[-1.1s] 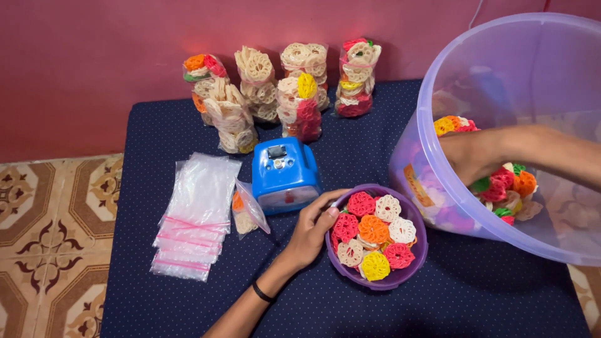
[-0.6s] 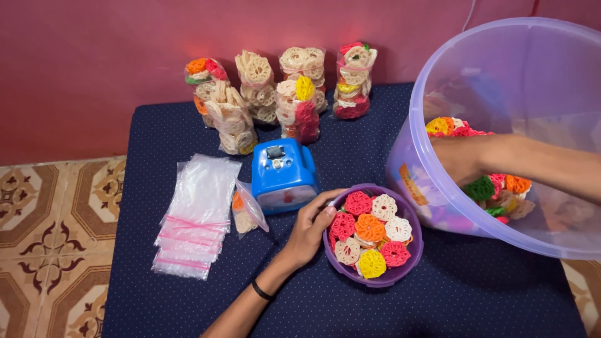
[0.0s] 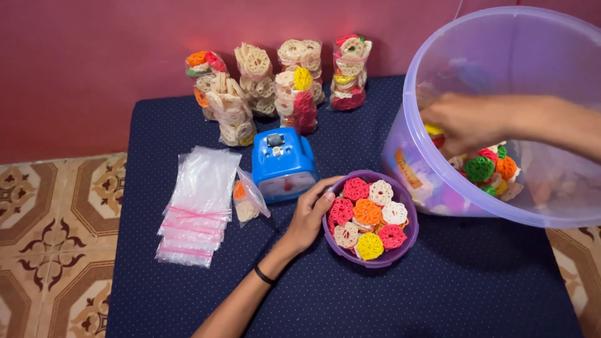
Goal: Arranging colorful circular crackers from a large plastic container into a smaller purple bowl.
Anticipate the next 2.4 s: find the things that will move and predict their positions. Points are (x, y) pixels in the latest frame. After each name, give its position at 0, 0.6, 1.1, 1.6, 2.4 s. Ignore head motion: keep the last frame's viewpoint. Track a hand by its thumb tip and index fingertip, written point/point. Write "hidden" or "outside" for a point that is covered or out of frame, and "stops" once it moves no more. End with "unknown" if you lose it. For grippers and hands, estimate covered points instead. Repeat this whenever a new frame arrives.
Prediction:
handful of colorful circular crackers: (435, 133) (596, 137) (593, 140) (592, 148) (586, 158)
right hand: (448, 152)/(421, 144) (557, 146)/outside (542, 149)/(590, 108) (533, 160)/(591, 109) (522, 162)/(558, 124)

